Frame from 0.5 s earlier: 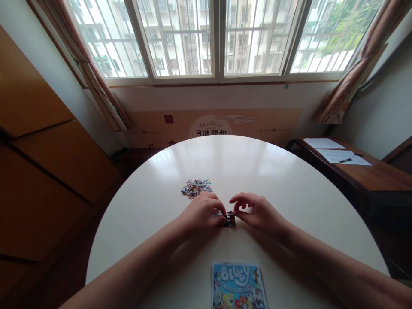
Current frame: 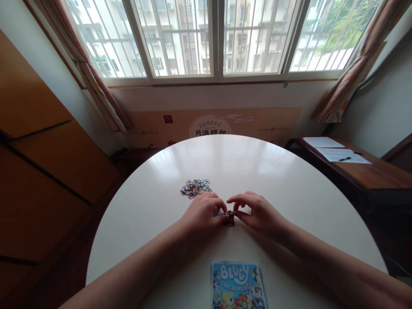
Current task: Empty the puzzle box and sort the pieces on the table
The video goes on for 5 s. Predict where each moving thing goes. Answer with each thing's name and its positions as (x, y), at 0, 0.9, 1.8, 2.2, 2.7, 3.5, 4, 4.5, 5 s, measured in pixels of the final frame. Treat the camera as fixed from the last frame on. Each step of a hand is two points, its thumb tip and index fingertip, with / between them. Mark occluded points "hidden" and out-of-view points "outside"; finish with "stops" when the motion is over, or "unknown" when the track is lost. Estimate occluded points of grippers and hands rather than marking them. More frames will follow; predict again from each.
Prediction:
assembled puzzle section: (227, 221) (227, 221) (227, 221) (227, 221) (227, 221) (215, 219) stops
small jigsaw piece: (230, 213) (230, 214) (230, 206) (228, 206) (181, 187) hidden hidden hidden hidden
left hand: (227, 217)/(227, 215) (228, 217)/(228, 215) (226, 207)/(227, 206) (220, 202)/(220, 206) (180, 186)/(177, 190) (206, 219)/(208, 217) (212, 219)/(215, 218) (212, 219)/(213, 217) (210, 209)/(211, 208)
right hand: (236, 213)/(227, 206) (236, 213)/(225, 203) (235, 207)/(230, 197) (234, 207)/(230, 197) (237, 209)/(231, 207) (233, 233)/(224, 232) stops

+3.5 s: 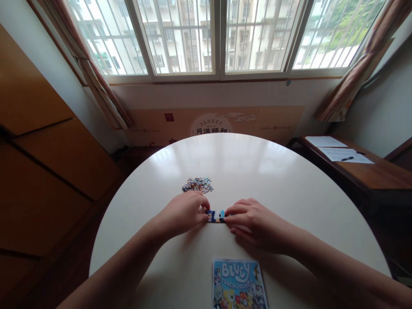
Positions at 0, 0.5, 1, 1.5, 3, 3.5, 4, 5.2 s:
assembled puzzle section: (218, 217) (220, 219) (221, 219) (220, 219) (221, 212) (221, 212) (222, 211) (224, 210)
small jigsaw piece: hidden hidden hidden hidden (215, 213) (215, 213) (206, 199) hidden
left hand: (207, 217)/(209, 215) (213, 217)/(216, 216) (214, 217)/(215, 215) (212, 207)/(212, 206) (213, 216)/(216, 216) (213, 214)/(216, 215) (203, 200)/(204, 202) (218, 213)/(218, 209)
right hand: (234, 231)/(225, 230) (232, 230)/(223, 226) (232, 233)/(222, 226) (233, 233)/(225, 227) (232, 231)/(223, 218) stops

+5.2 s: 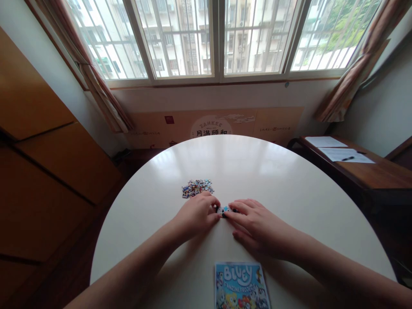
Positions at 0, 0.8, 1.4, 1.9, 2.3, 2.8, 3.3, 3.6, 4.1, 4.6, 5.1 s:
small jigsaw piece: hidden (217, 215) (217, 215) (218, 214) (216, 211) (196, 192) hidden hidden hidden hidden hidden
small jigsaw piece: hidden hidden hidden hidden hidden hidden hidden (220, 214) (222, 214) (222, 214) (187, 184)
left hand: (219, 216)/(219, 211) (187, 184)/(185, 184) (194, 187)/(194, 188) (215, 214)/(219, 213) (215, 215)/(217, 213) (196, 190)/(197, 191) (184, 180)/(184, 179) (209, 199)/(210, 197) (220, 217)/(221, 215) (219, 216)/(220, 214) (189, 184)/(189, 183)
right hand: (235, 232)/(223, 217) (235, 232)/(223, 219) (236, 232)/(224, 218) (235, 233)/(222, 217) (236, 232)/(222, 217) (236, 233)/(222, 218) (236, 233)/(219, 217) (240, 224)/(232, 222) (238, 231)/(227, 225) stops

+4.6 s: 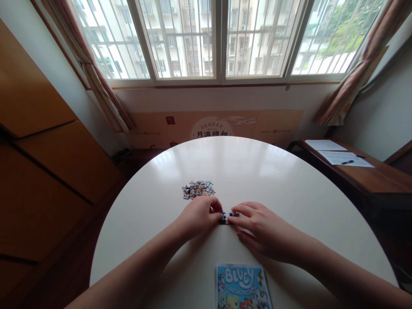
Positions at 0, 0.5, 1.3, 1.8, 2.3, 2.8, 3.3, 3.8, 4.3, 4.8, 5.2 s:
small jigsaw piece: (223, 215) (189, 185) hidden hidden hidden hidden hidden hidden hidden hidden hidden
small jigsaw piece: hidden (221, 219) (221, 219) (222, 218) (193, 188) hidden hidden hidden hidden hidden hidden
left hand: (221, 217)/(221, 216) (191, 184)/(191, 184) (216, 216)/(219, 210) (217, 222)/(222, 221) (193, 189)/(195, 190) (191, 186)/(190, 186) (224, 216)/(225, 214) (224, 218)/(225, 220) stops
right hand: (239, 232)/(228, 226) (240, 233)/(229, 227) (238, 224)/(234, 217) (239, 223)/(237, 219) (238, 224)/(236, 219) (240, 225)/(236, 220) (240, 225)/(235, 217) (242, 226)/(238, 220) (240, 224)/(238, 223) (239, 225)/(228, 225) (237, 226)/(223, 228)

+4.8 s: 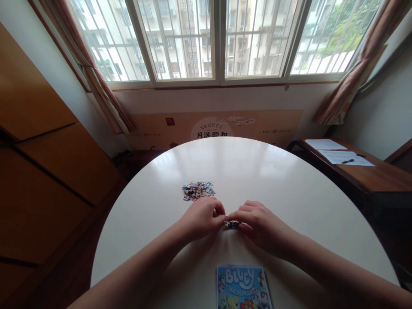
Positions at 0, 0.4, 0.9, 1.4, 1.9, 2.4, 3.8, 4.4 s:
left hand: (224, 219)/(224, 221) (224, 219)/(223, 221) (223, 219)/(224, 221) (222, 216)/(223, 219) (224, 220)/(228, 221) (226, 220)/(233, 218) (226, 224)/(231, 222) (226, 223)/(231, 217)
right hand: (239, 226)/(228, 226) (238, 227)/(224, 230) (238, 228)/(229, 234) (237, 229)/(228, 234) (237, 230)/(231, 235) (237, 230)/(229, 234) (248, 227)/(236, 226) (240, 226)/(230, 225)

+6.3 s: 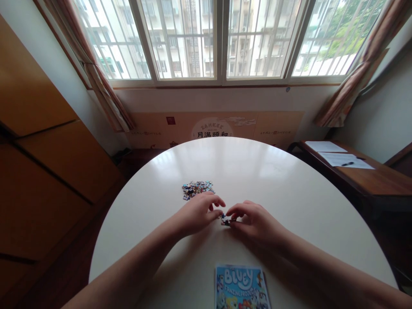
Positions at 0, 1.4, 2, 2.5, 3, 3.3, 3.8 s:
pile of loose puzzle pieces: (198, 189) (198, 189) (181, 189) (158, 181) (158, 177) stops
left hand: (221, 213)/(225, 211) (137, 163)/(145, 158) (110, 168)/(119, 162) (114, 170)/(122, 164) (136, 167)/(143, 164) (213, 198)/(215, 203) outside/(260, 291)
right hand: (234, 224)/(227, 218) (217, 221)/(215, 189) (177, 202)/(175, 177) (152, 191)/(154, 169) (171, 167)/(178, 156) (249, 173)/(248, 165) (256, 178)/(251, 172)

